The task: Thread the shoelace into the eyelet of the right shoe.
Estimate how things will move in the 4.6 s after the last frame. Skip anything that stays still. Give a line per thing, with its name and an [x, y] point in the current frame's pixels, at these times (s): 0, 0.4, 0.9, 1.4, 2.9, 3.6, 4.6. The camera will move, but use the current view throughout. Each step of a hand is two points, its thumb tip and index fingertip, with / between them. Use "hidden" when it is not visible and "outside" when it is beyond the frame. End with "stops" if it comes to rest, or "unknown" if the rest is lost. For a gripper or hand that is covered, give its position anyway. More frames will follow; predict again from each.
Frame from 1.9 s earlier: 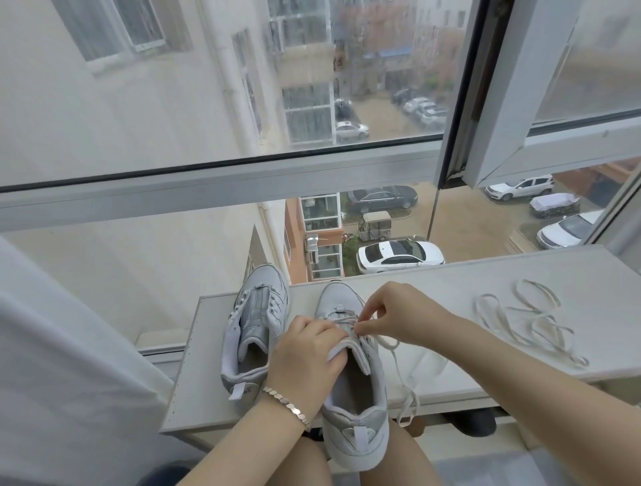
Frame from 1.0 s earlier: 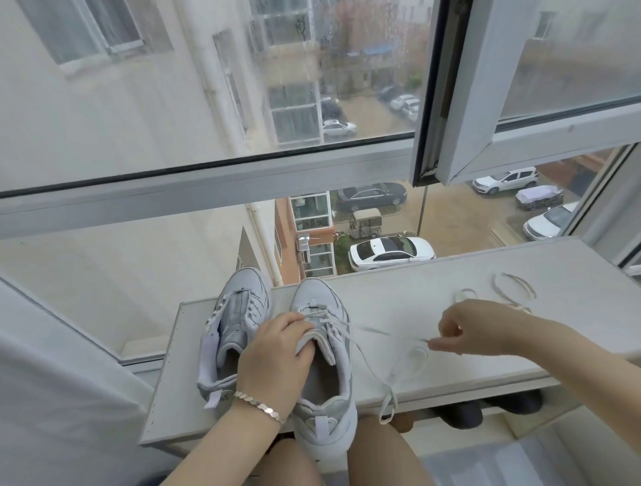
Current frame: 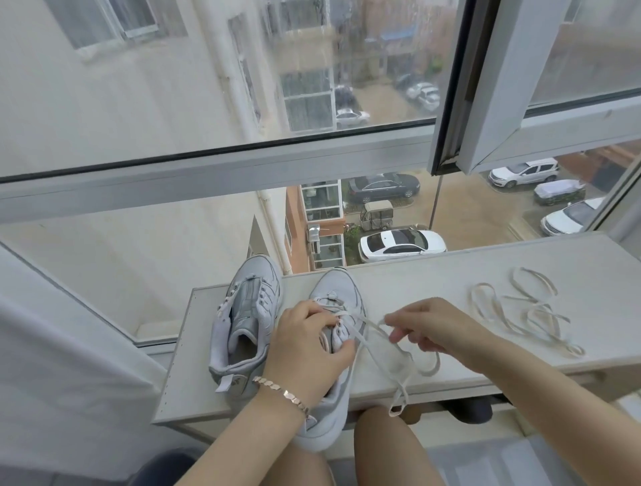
white sneaker: [334, 351] [331, 352] [324, 352] [325, 352] [327, 352] [326, 353] [334, 334]
white shoelace: [381, 341] [372, 345] [367, 349] [368, 350] [348, 331] [338, 327] [369, 344]
left hand: [352, 332]/[342, 311] [351, 344]/[336, 325] [349, 346]/[339, 329] [351, 344]/[338, 326] [351, 343]/[343, 323] [353, 347]/[343, 328] [347, 314]/[337, 320]
right hand: [385, 322]/[382, 330] [365, 318]/[360, 319] [344, 321]/[344, 326] [348, 319]/[350, 323] [349, 326]/[336, 323] [341, 328]/[333, 329] [360, 295]/[358, 292]

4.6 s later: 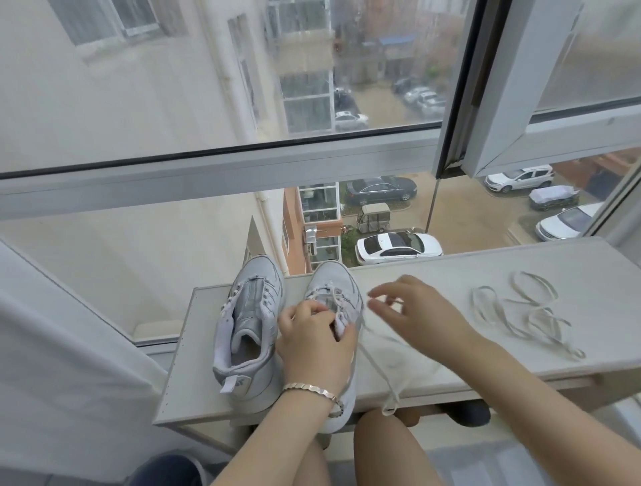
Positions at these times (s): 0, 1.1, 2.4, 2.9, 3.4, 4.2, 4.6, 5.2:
white sneaker: [339, 336] [347, 347] stops
white shoelace: [373, 346] [374, 348] [378, 307] [368, 268] [378, 299] [374, 313] stops
left hand: [350, 315]/[340, 322] [340, 320]/[351, 314] [367, 263]/[380, 270] [322, 245]/[327, 241] [348, 296]/[346, 263] [330, 327]/[339, 308] [331, 334]/[342, 311] [331, 331]/[342, 315]
right hand: [364, 297]/[362, 294] [358, 322]/[367, 341] [366, 250]/[358, 252] [407, 257]/[419, 291] [418, 243]/[401, 257] [395, 283]/[396, 297] [366, 321]/[372, 321] [365, 312]/[364, 312]

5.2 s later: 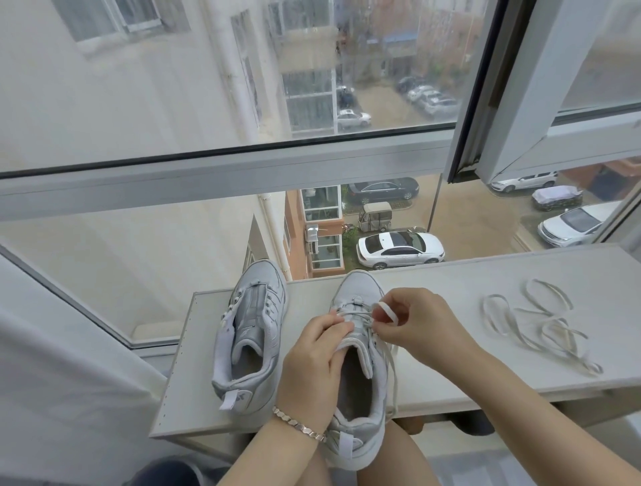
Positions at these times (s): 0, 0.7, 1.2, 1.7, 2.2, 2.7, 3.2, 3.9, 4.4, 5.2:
white sneaker: [357, 369] [355, 371] [356, 373] [351, 375] [357, 371] [364, 374] [366, 375] [380, 360] [378, 390] [378, 390]
white shoelace: [379, 321] [371, 317] [368, 314] [318, 317] [339, 310] [346, 312] [347, 313] [310, 284] [307, 295] [345, 314]
left hand: [337, 342]/[349, 325] [340, 315]/[342, 323] [349, 314]/[345, 320] [248, 253]/[253, 258] [317, 293]/[321, 292] [324, 304]/[331, 310] [330, 317]/[325, 333] [249, 251]/[257, 260] [296, 253]/[294, 232] [351, 293]/[359, 306]
right hand: [373, 322]/[373, 323] [366, 316]/[364, 321] [360, 318]/[362, 317] [347, 369]/[354, 306] [377, 356]/[368, 314] [379, 356]/[368, 314] [379, 358]/[370, 315] [399, 346]/[387, 305] [292, 330]/[284, 329] [331, 311]/[344, 338]

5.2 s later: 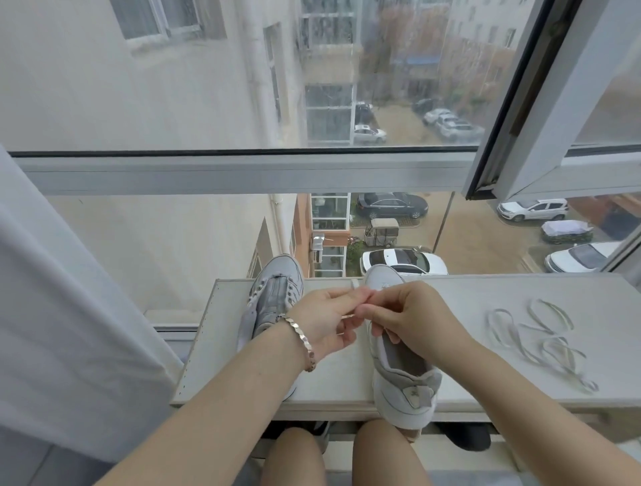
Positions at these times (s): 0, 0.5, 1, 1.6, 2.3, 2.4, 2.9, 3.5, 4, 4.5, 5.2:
white sneaker: [401, 356] [396, 331] [401, 340] [402, 344] [402, 345] [402, 344] [406, 346] [411, 348] [419, 344] [418, 345] [422, 337]
white shoelace: [366, 306] [357, 298] [363, 323] [366, 326] [369, 328] [369, 327] [374, 328] [384, 320] stops
left hand: [372, 288]/[377, 301] [346, 295]/[347, 292] [372, 338]/[367, 331] [375, 339]/[371, 332] [379, 336]/[378, 328] [370, 335]/[377, 327] [382, 347]/[383, 339] [389, 337]/[394, 319] [380, 327]/[381, 327] [381, 335]/[386, 323] [379, 323]/[378, 329]
right hand: [353, 302]/[365, 325] [373, 303]/[388, 335] [390, 338]/[402, 344] [387, 334]/[391, 342] [388, 337]/[391, 348] [388, 337]/[393, 351] [386, 340]/[390, 351] [406, 360]/[424, 334] [390, 344]/[390, 300] stops

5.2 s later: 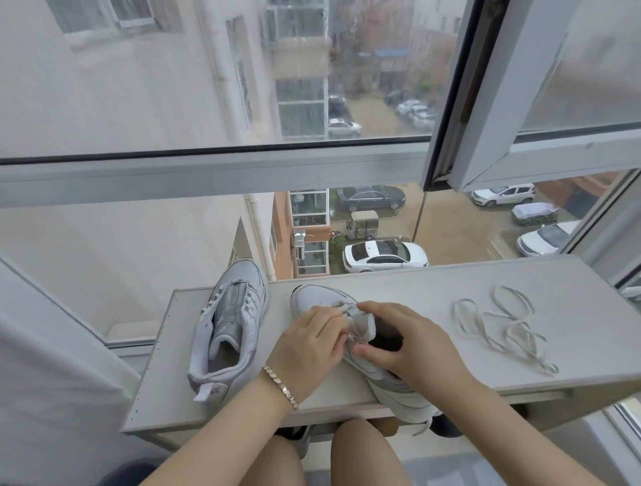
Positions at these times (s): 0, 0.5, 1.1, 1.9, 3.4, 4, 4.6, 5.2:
white sneaker: [369, 346] [368, 348] [369, 349] [365, 372] [359, 351] [335, 352] [339, 359] [339, 359]
white shoelace: [349, 321] [350, 321] [349, 325] [332, 303] [366, 324] [385, 318] [384, 283] [385, 330]
left hand: [340, 326]/[340, 331] [342, 320]/[341, 327] [340, 327]/[349, 327] [341, 213]/[351, 219] [348, 338]/[334, 315] [313, 328]/[318, 324] [345, 273]/[355, 284] [340, 311]/[333, 318]
right hand: [350, 351]/[352, 305] [352, 348]/[352, 306] [351, 347]/[354, 306] [318, 294]/[311, 291] [372, 259]/[372, 288] [430, 268]/[439, 299] [449, 269]/[475, 304] [427, 304]/[420, 309]

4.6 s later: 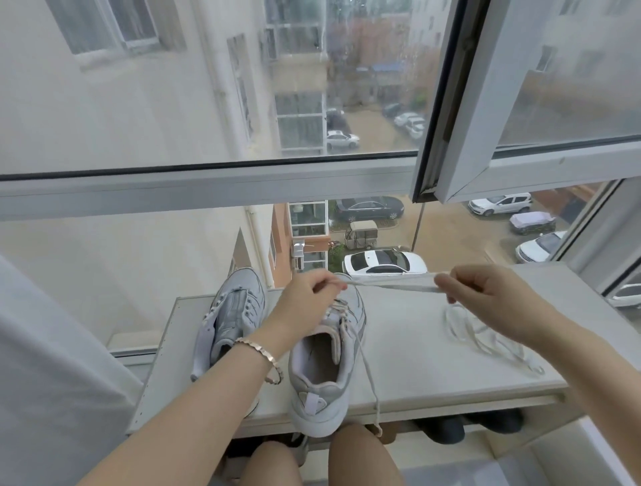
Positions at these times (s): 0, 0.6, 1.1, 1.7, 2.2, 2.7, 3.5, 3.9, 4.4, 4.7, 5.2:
white sneaker: [327, 359] [327, 359] [329, 335] [331, 334] [332, 336] stops
white shoelace: [376, 288] [378, 332] [356, 321] [354, 324] [357, 339] [354, 328] [353, 326] [354, 324] [356, 330] stops
left hand: [339, 279]/[349, 289] [335, 314]/[328, 321] [348, 337]/[322, 354] [344, 333]/[317, 352] [344, 333]/[319, 351] [345, 334]/[329, 347] [344, 333]/[325, 347] [344, 332]/[317, 355] [343, 331]/[312, 355] [346, 331]/[308, 355] [342, 331]/[313, 353]
right hand: [434, 274]/[459, 306] [417, 308]/[410, 312] [367, 322]/[361, 314] [352, 320]/[348, 311] [385, 325]/[385, 326] [352, 327]/[354, 333] [343, 325]/[346, 326] [349, 330]/[345, 328] [346, 325]/[349, 313] [346, 324]/[344, 318] [349, 325]/[358, 323]

